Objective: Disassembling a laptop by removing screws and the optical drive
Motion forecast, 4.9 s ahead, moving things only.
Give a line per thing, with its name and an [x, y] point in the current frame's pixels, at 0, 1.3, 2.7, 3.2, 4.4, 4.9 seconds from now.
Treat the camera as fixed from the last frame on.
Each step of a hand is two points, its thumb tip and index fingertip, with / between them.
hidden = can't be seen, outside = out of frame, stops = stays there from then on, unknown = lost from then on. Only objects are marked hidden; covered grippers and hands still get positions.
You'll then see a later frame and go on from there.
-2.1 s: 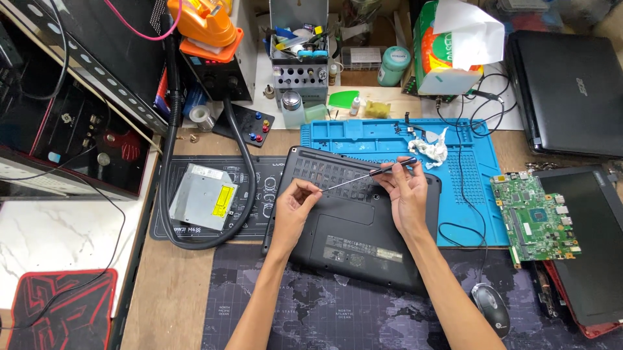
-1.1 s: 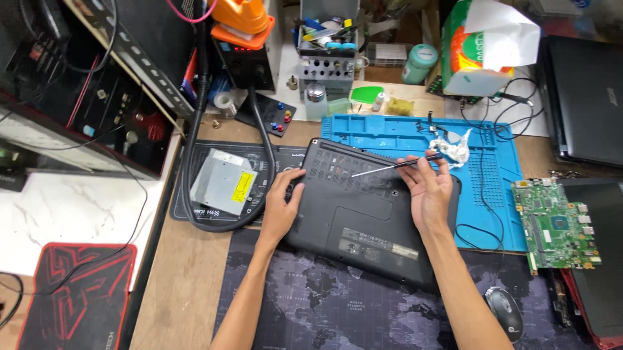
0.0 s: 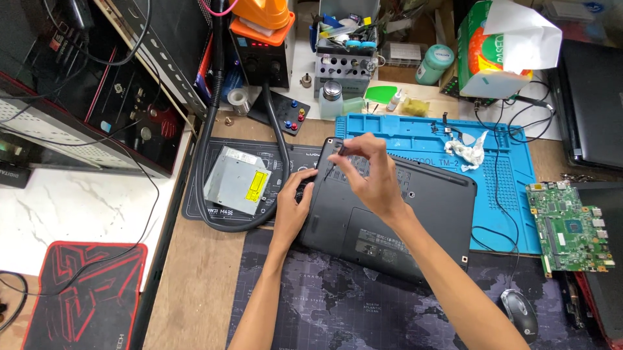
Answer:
black laptop with vented bottom cover: [386, 214] [381, 216] [383, 222] [389, 209] [388, 220] [375, 225]
black-handled precision screwdriver: [336, 161] [327, 153] [330, 159] [328, 152] [467, 248] [460, 230]
left hand: [309, 182]/[319, 169] [302, 183]/[319, 171] [304, 184]/[321, 171] [305, 184]/[321, 173] [330, 186]/[329, 173] [319, 217]/[317, 198]
right hand: [338, 157]/[351, 142] [327, 152]/[339, 137] [329, 147]/[331, 140] [315, 161]/[326, 153] [468, 211]/[459, 229] [456, 194]/[448, 211]

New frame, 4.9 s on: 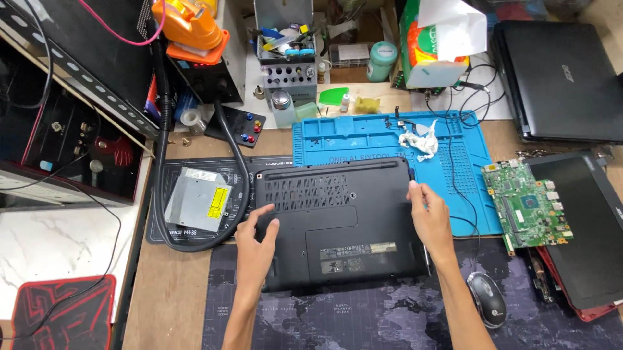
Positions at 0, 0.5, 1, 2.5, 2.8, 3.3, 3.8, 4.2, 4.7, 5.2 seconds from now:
black-handled precision screwdriver: [421, 220] [396, 205] [394, 203] [384, 189] [385, 190] [389, 143] [366, 137] [362, 136] stops
left hand: [278, 224]/[275, 206] [297, 175]/[294, 169] [310, 143]/[311, 138] [328, 194]/[327, 187] [332, 194]/[331, 188] [345, 201]/[326, 171] [343, 201]/[338, 182] stops
right hand: [413, 185]/[408, 202] [412, 184]/[401, 184] [413, 184]/[404, 182] [410, 189]/[412, 182] [412, 189]/[412, 186] [401, 139]/[426, 121] [373, 131]/[385, 113] [362, 126]/[377, 111] [362, 127]/[369, 110] [357, 130]/[368, 114]

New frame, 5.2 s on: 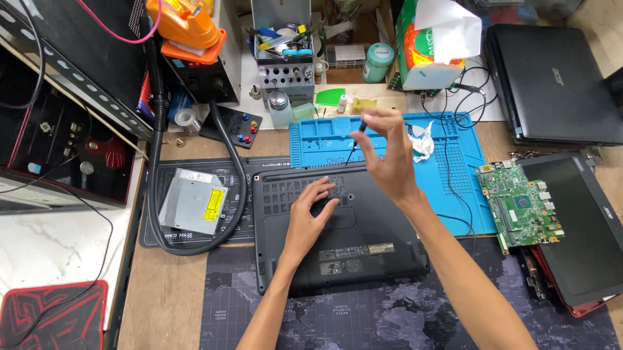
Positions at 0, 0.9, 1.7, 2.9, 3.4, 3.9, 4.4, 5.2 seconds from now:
left hand: [337, 201]/[335, 186] [334, 198]/[335, 185] [333, 197]/[335, 185] [332, 197]/[335, 185] [332, 197]/[335, 185] [323, 193]/[327, 181] [277, 180]/[279, 169] [271, 177]/[275, 169]
right hand: [355, 132]/[366, 115] [352, 134]/[370, 123] [353, 127]/[370, 114] [365, 122]/[371, 112] [354, 129]/[361, 117] [354, 132]/[370, 120] [351, 126]/[359, 119] [350, 128]/[361, 118]

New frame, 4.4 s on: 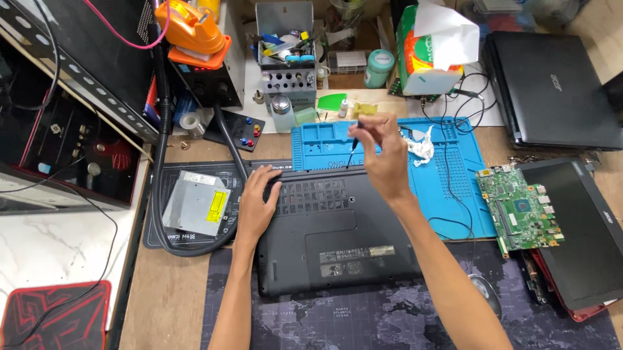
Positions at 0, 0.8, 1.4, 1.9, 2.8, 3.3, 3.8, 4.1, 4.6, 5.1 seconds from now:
black laptop with vented bottom cover: [339, 230] [338, 232] [339, 230] [333, 229] [324, 229] [320, 229] [327, 231] [330, 231] [334, 227] [337, 227]
black-handled precision screwdriver: [354, 143] [354, 143] [354, 143] [319, 115] [263, 76] hidden hidden hidden hidden hidden
silver optical drive with yellow label: [197, 204] [197, 204] [197, 204] [197, 204] [197, 204] [197, 204] [197, 204] [201, 200] [214, 192] [324, 236]
left hand: [280, 183]/[282, 172] [274, 180]/[278, 172] [271, 180]/[278, 172] [271, 181]/[276, 173] [267, 178]/[273, 171] [266, 179]/[271, 172] [223, 179]/[223, 169] [231, 201]/[189, 176] [243, 205]/[193, 165] [331, 283]/[353, 215]
right hand: [354, 130]/[361, 123] [352, 133]/[363, 122] [351, 133]/[365, 123] [317, 116]/[324, 107] [264, 76]/[265, 80] [265, 102]/[252, 93] [275, 221]/[268, 197] [273, 221]/[270, 198] [286, 207]/[280, 196] [346, 213]/[338, 194]

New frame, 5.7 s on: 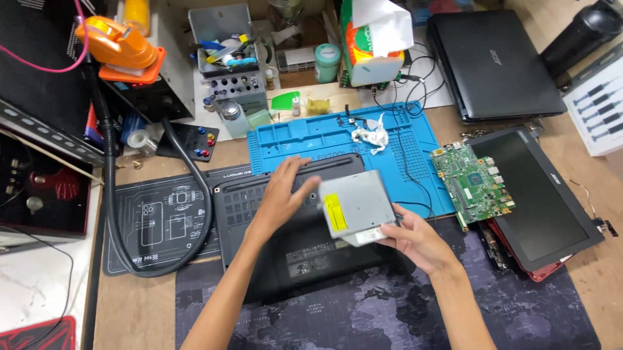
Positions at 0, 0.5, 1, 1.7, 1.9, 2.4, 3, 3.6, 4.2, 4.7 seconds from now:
black laptop with vented bottom cover: [302, 229] [302, 228] [305, 225] [304, 224] [303, 223] [303, 226] [304, 225] [305, 225] [301, 223] [296, 217]
silver optical drive with yellow label: [357, 207] [390, 196] [406, 202] [428, 178] [427, 175] [413, 170] [409, 169] [370, 182] hidden hidden
left hand: [318, 183]/[312, 160] [344, 169]/[327, 161] [353, 163]/[327, 170] [326, 142]/[312, 152] [328, 142]/[313, 153] [327, 141]/[313, 153] [329, 140]/[314, 154] [329, 141]/[314, 155] [320, 136]/[305, 153] [331, 140]/[304, 150]
right hand: [382, 229]/[376, 205] [394, 229]/[397, 202] [418, 237]/[422, 200] [453, 219]/[449, 168] [455, 214]/[453, 163] [435, 198]/[435, 148] [432, 196]/[447, 142] [360, 229]/[370, 177] [406, 251]/[366, 190] [301, 301]/[302, 269]

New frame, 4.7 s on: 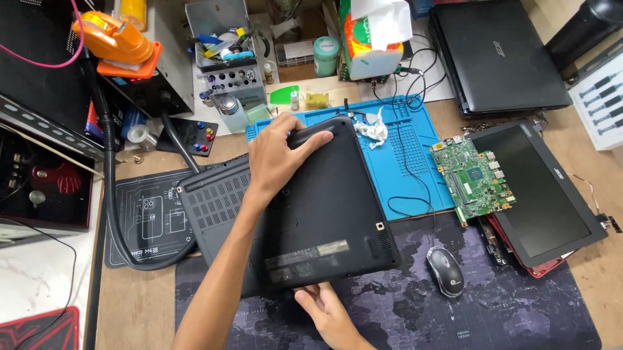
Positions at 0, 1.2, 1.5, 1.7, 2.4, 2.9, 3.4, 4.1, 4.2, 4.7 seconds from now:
black laptop with vented bottom cover: [294, 210] [311, 225] [297, 208] [298, 206] [296, 208] [300, 207] [303, 210] [313, 213] stops
left hand: [328, 132]/[301, 143] [233, 273]/[261, 280] [231, 266]/[264, 267] [230, 269]/[257, 263] [214, 265]/[222, 267] [236, 250]/[238, 244] [232, 227]/[229, 218] [225, 169]/[233, 161] stops
right hand: [299, 293]/[301, 262] [294, 167]/[309, 170] [282, 153]/[292, 156] [284, 154]/[294, 155] [347, 220]/[360, 190] [362, 202]/[375, 200] [356, 205]/[367, 191] [277, 172]/[276, 150] [248, 159]/[236, 132] [219, 122]/[196, 96]

